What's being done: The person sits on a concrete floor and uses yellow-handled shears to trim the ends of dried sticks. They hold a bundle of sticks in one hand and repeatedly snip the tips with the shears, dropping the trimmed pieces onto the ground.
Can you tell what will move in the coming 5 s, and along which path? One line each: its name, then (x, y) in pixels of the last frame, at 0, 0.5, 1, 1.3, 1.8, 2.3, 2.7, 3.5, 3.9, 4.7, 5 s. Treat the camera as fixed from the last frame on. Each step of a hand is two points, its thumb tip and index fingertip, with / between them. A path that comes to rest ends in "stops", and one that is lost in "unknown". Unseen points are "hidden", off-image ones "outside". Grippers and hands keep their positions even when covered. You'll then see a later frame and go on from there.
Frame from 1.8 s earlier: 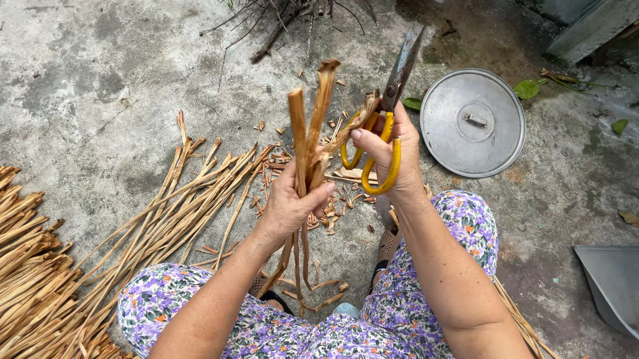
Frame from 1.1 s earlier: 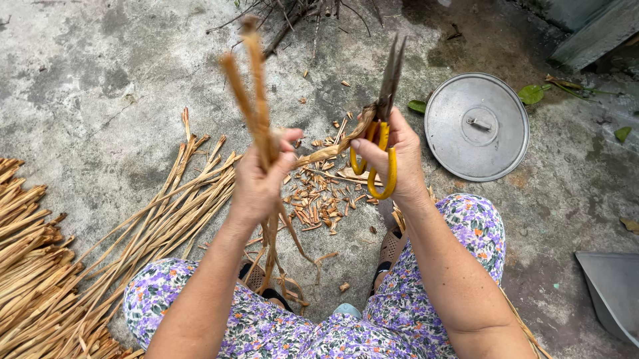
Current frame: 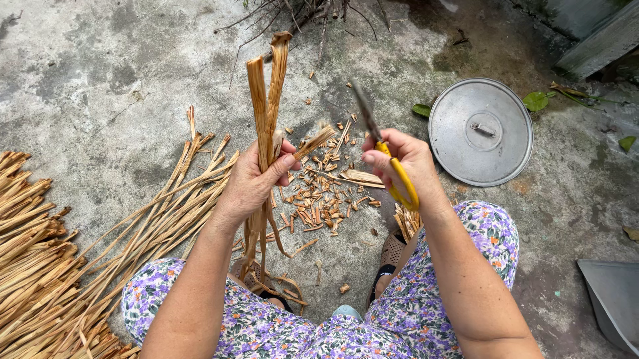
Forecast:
yellow-handled shears: (382, 146) (363, 143) (405, 117) (407, 119) (409, 117) (402, 125) (383, 133) (344, 166) (335, 175) (333, 171) (357, 152)
small bundle of dried sticks: (265, 165) (309, 175) (326, 190) (311, 184) (296, 182) (214, 161) (307, 188) (294, 192) (299, 197) (302, 194) (305, 191)
left hand: (291, 156)/(292, 150) (330, 175)/(337, 168) (352, 199)/(350, 187) (343, 186)/(336, 178) (303, 156)/(307, 151) (215, 125)/(217, 118) (333, 175)/(332, 170) (300, 162)/(308, 150) (300, 161)/(312, 156) (306, 151)/(312, 151) (309, 156)/(316, 155)
right hand: (364, 156)/(366, 148) (337, 160)/(346, 137) (374, 138)/(384, 113) (377, 139)/(387, 114) (383, 137)/(391, 114) (373, 145)/(382, 122) (356, 155)/(365, 125) (320, 192)/(340, 145) (312, 202)/(327, 157) (310, 187)/(321, 161) (335, 157)/(343, 146)

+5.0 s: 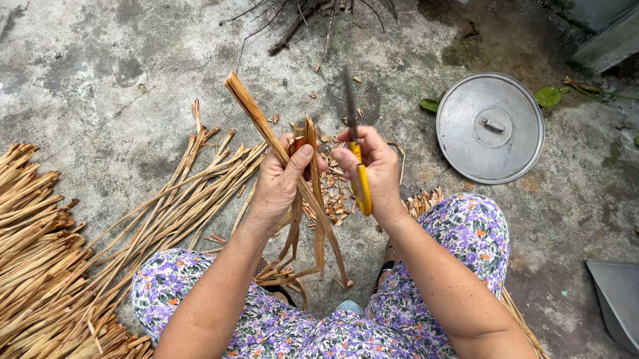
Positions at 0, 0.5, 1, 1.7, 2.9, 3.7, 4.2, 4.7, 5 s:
yellow-handled shears: (354, 146) (373, 133) (393, 125) (331, 164) (366, 145) (415, 135) (452, 185) (471, 212) (477, 220)
small bundle of dried sticks: (303, 184) (329, 191) (303, 190) (298, 186) (299, 188) (372, 140) (490, 167) (490, 255) (491, 292)
left hand: (307, 150)/(314, 148) (358, 177)/(345, 157) (320, 157)/(319, 144) (306, 148)/(299, 139) (324, 155)/(319, 141) (371, 183)/(351, 104) (332, 179)/(332, 149) (299, 179)/(292, 160) (256, 176)/(248, 163)
right hand: (333, 150)/(341, 139) (345, 145)/(360, 118) (369, 145)/(377, 118) (309, 186)/(325, 140) (341, 157)/(350, 117) (381, 123)/(403, 99) unknown

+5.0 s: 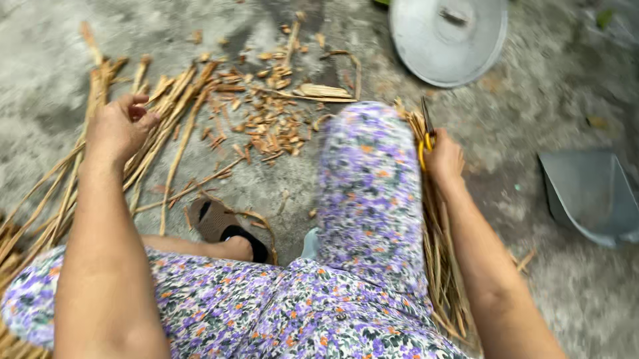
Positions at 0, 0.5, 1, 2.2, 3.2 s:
yellow-handled shears: (427, 138) hidden hidden outside (278, 22)
small bundle of dried sticks: hidden (81, 150) (95, 127) outside (240, 57)
left hand: (158, 118)/(144, 102) (89, 144)/(77, 140) (116, 113)/(101, 95) outside (252, 102)/(273, 107)
right hand: (428, 145)/(433, 136) (435, 133)/(441, 120) (456, 107)/(466, 78) (270, 12)/outside (251, 69)/(253, 15)

